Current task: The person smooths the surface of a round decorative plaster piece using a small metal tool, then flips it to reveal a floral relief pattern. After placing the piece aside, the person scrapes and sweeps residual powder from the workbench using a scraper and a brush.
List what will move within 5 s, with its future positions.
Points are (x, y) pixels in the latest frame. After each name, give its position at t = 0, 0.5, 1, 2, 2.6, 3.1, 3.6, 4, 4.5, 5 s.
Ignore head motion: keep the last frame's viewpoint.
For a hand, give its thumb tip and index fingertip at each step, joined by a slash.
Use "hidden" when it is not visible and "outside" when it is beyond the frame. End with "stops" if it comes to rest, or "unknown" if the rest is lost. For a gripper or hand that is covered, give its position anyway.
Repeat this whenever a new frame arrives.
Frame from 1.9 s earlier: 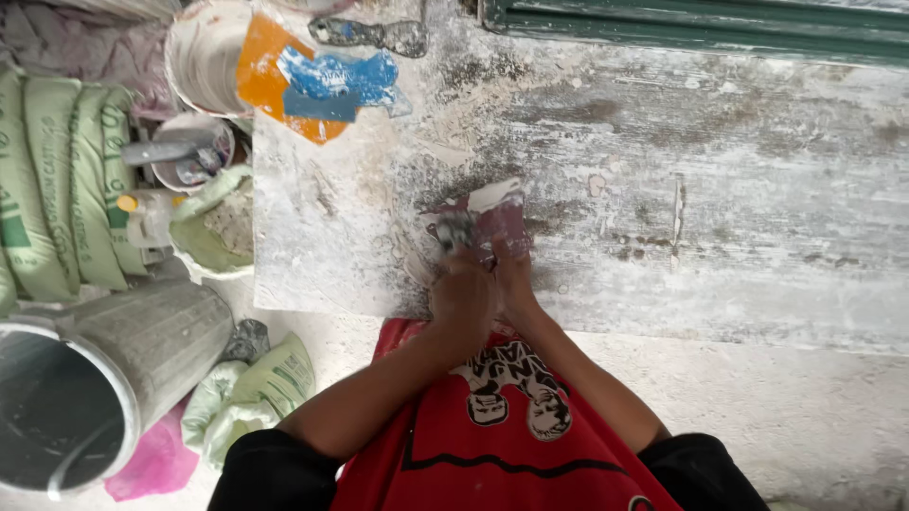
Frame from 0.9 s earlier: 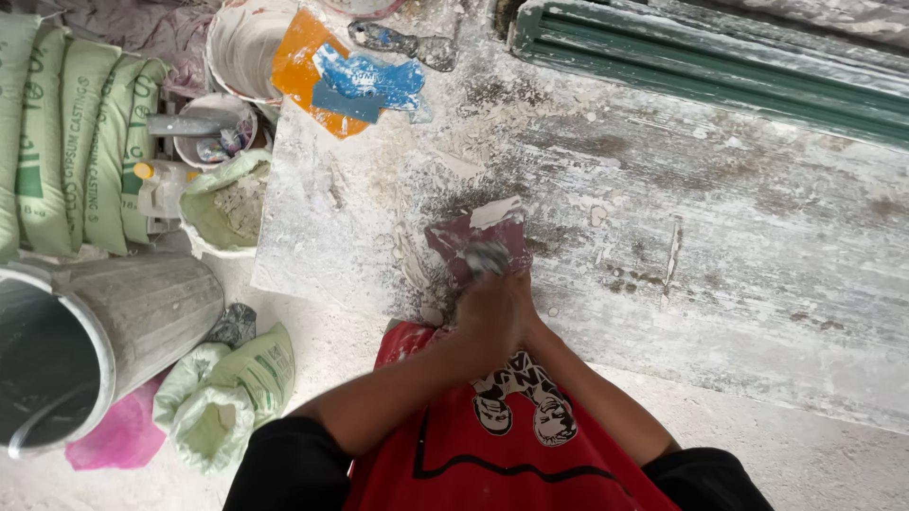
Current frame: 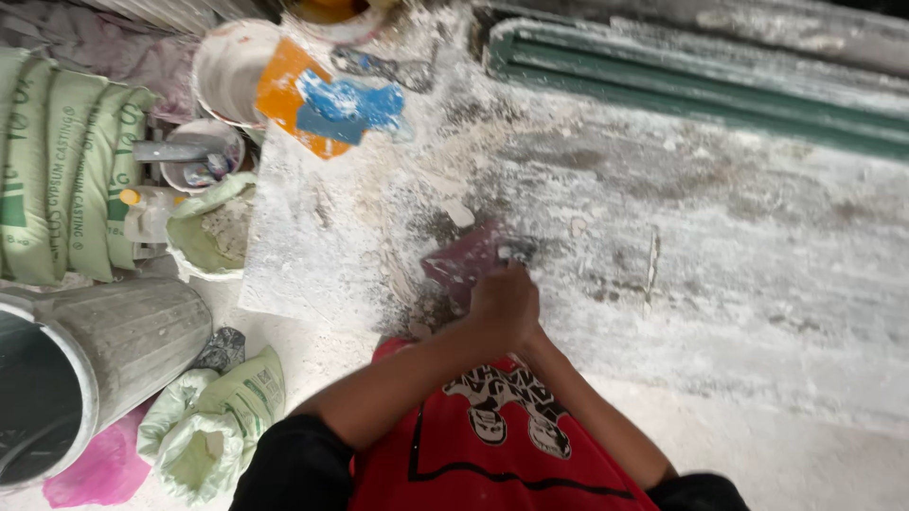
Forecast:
maroon plastic scraper: (469, 258) (463, 238) (508, 243) (533, 243) (549, 247) (462, 118) (351, 75) (356, 79) (358, 89) (358, 89)
small metal putty knife: (513, 255) (422, 225) (432, 226) (513, 225) (463, 238) (363, 180) (302, 74) stops
orange plastic scraper: (287, 92) (287, 92) (287, 92) (287, 92) (287, 92) (287, 92) (287, 92) (301, 105) (293, 221) (357, 300)
left hand: (511, 285)/(508, 246) (409, 241)/(437, 253) (440, 273)/(434, 239) (502, 280)/(512, 237) (462, 278)/(444, 251) (348, 207)/(352, 214) (293, 80)/(295, 84) (294, 88)/(300, 111) (312, 205)/(306, 206) (353, 322)/(379, 307)
right hand: (491, 273)/(479, 272) (481, 273)/(467, 263) (519, 255)/(520, 245) (511, 253)/(504, 242) (546, 272)/(542, 260) (493, 164)/(494, 144) (403, 121)/(389, 90) (405, 128)/(392, 101) (387, 203)/(400, 163) (485, 327)/(495, 308)

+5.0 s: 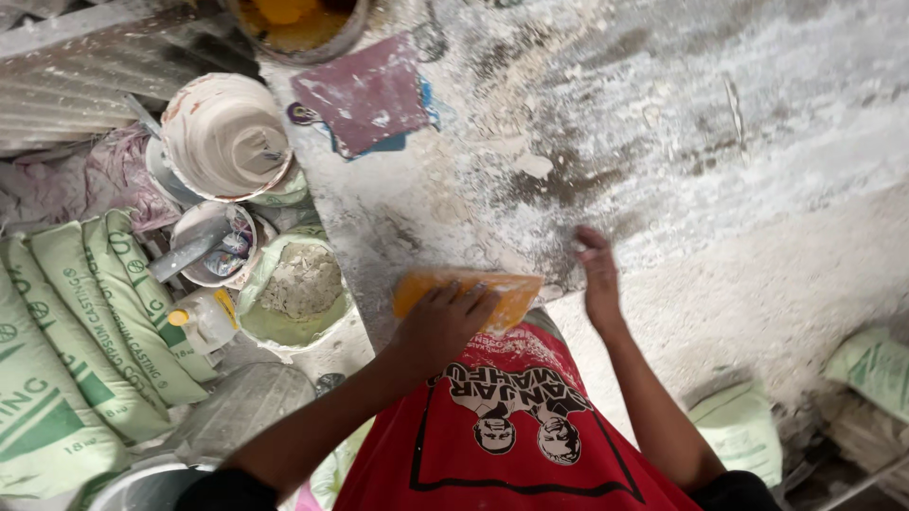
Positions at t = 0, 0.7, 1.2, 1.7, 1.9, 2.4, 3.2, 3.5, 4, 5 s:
orange plastic scraper: (469, 298) (567, 257) (522, 278) (577, 255) (599, 288) (575, 249) (577, 248) (586, 215) (634, 227) (384, 245)
left hand: (469, 318)/(483, 293) (551, 282)/(572, 268) (503, 289)/(518, 275) (564, 232)/(554, 195) (584, 242)/(567, 206) (555, 220)/(537, 191) (583, 232)/(572, 206) (579, 205)/(562, 184) (621, 181)/(597, 160) (359, 229)/(344, 215)
right hand: (584, 256)/(581, 235) (612, 295)/(592, 284) (651, 302)/(630, 293) (631, 301)/(600, 295) (651, 303)/(620, 295) (656, 303)/(622, 294) (673, 300)/(639, 291) (676, 307)/(643, 298) (691, 298)/(661, 288) (645, 175)/(659, 153)

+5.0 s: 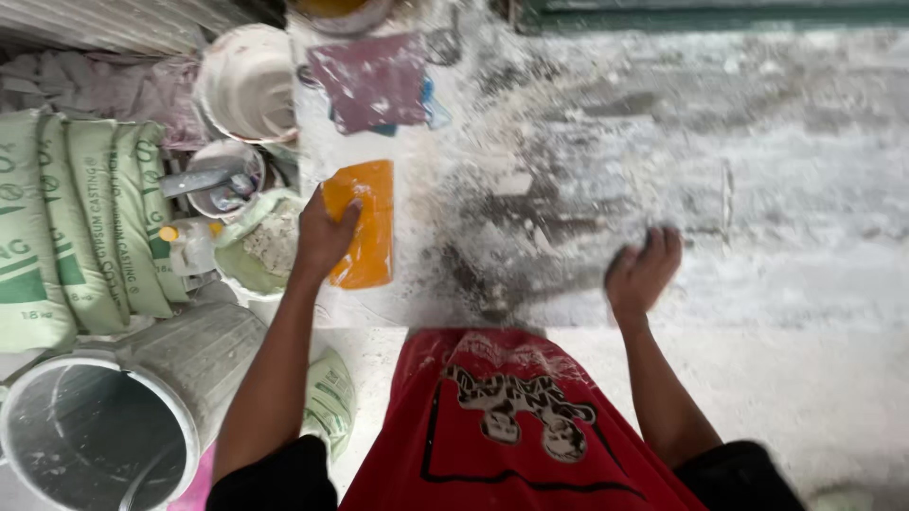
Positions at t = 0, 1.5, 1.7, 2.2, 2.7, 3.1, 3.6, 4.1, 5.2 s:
orange plastic scraper: (361, 223) (571, 128) (600, 111) (400, 233) (566, 214) (715, 200) (648, 118) (669, 98) (571, 268)
left hand: (349, 203)/(340, 187) (591, 92)/(572, 65) (622, 65)/(615, 41) (406, 212)/(404, 195) (576, 181)/(557, 163) (736, 158)/(721, 134) (675, 80)/(665, 67) (725, 109)/(703, 68) (546, 289)/(574, 296)
right hand: (632, 241)/(653, 225) (666, 240)/(695, 221) (663, 243)/(691, 225) (663, 246)/(687, 227) (738, 252)/(751, 225) (761, 271)/(782, 243) (773, 261)/(800, 240) (771, 270)/(802, 250) (864, 332)/(857, 308)

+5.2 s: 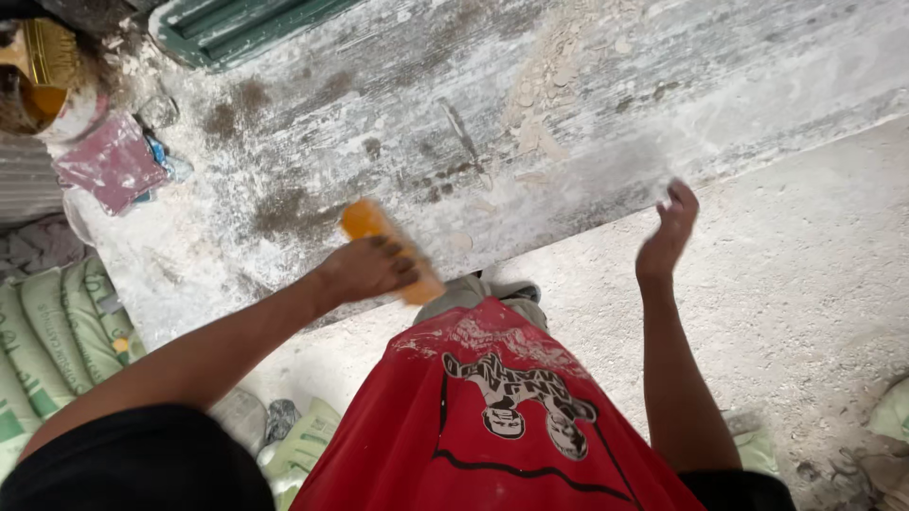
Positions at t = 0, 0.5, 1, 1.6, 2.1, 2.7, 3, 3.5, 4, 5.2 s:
orange plastic scraper: (391, 251) (624, 166) (390, 206) (401, 215) (444, 119) (472, 15) outside (553, 136) (711, 42) outside
left hand: (372, 279)/(405, 276) (631, 186)/(641, 184) (383, 180)/(364, 151) (410, 187)/(399, 175) (447, 93)/(438, 82) (502, 3)/outside outside (557, 105)/(545, 107) (714, 41)/(686, 30) outside
right hand: (675, 204)/(673, 182) (730, 261)/(715, 238) (696, 236)/(693, 221) (680, 132)/(696, 101) (682, 129)/(700, 99) (835, 61)/(857, 35) outside outside outside outside

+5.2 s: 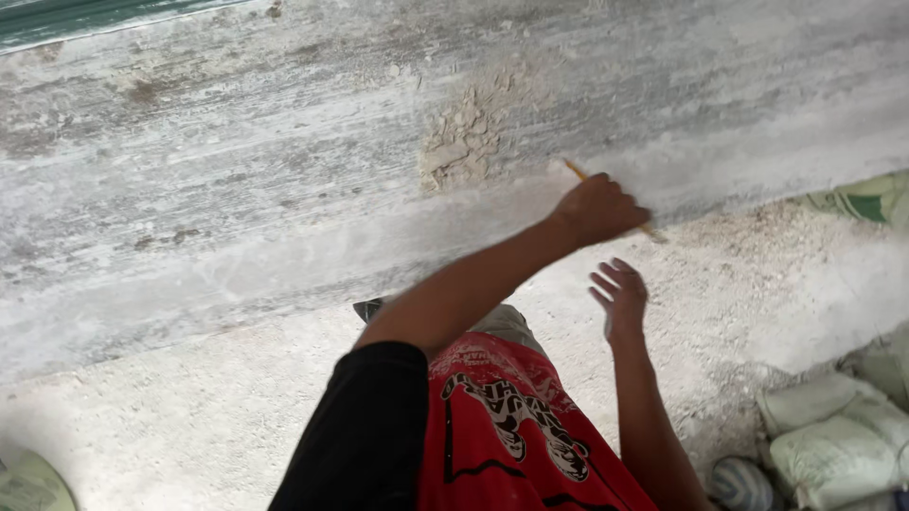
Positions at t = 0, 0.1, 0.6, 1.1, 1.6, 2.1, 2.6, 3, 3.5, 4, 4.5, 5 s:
orange plastic scraper: (608, 199) (660, 205) (492, 157) (264, 133) (426, 39) outside (693, 79) (529, 175) (790, 121) (745, 159) (889, 89) (840, 75)
left hand: (613, 226)/(619, 219) (618, 212)/(632, 195) (492, 144)/(491, 150) (284, 107)/(290, 110) (454, 33)/(430, 27) outside (693, 69)/(679, 65) (530, 173)/(526, 159) (780, 127)/(768, 113) (778, 168)/(780, 172) (897, 94)/(891, 86) (842, 55)/(814, 53)
right hand: (620, 267)/(614, 257) (652, 253)/(649, 241) (608, 169)/(621, 141) (695, 151)/(712, 133) (754, 137)/(761, 123) (762, 84)/(757, 67) (774, 89)/(779, 63) (831, 119)/(841, 102) (831, 166)/(843, 146) (860, 218)/(854, 206) outside (901, 89)/(883, 83)

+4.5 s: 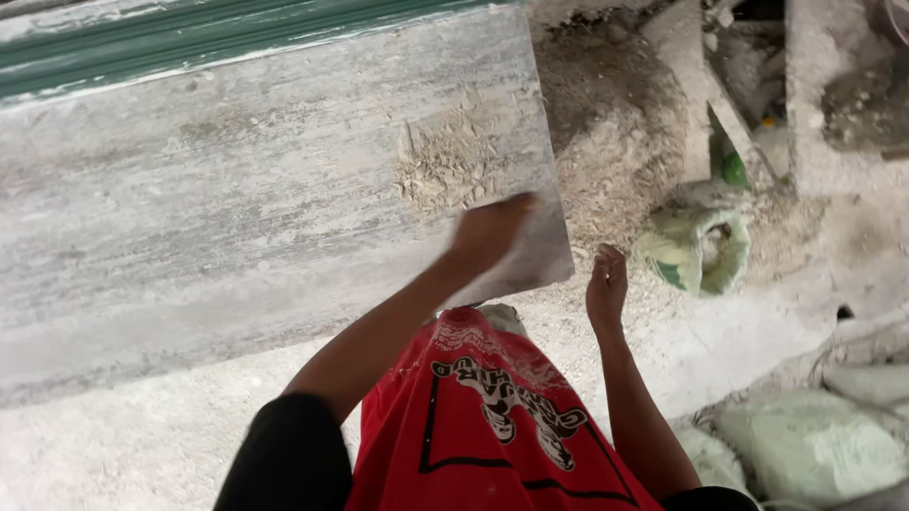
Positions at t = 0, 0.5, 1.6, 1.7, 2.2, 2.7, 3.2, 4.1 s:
orange plastic scraper: (523, 206) (499, 185) (289, 123) (272, 116) (458, 87) (462, 190) (147, 489) outside
left hand: (527, 213)/(528, 202) (493, 167)/(480, 161) (327, 115)/(297, 95) (335, 105)/(288, 85) (498, 105)/(485, 75) (451, 171)/(447, 159) (116, 493)/(122, 499) outside
right hand: (599, 252)/(602, 237) (564, 198)/(573, 184) (560, 210)/(578, 201) (558, 211)/(576, 202) (554, 205)/(571, 192) (569, 185)/(588, 162) (356, 272)/(357, 253) outside/(23, 490)

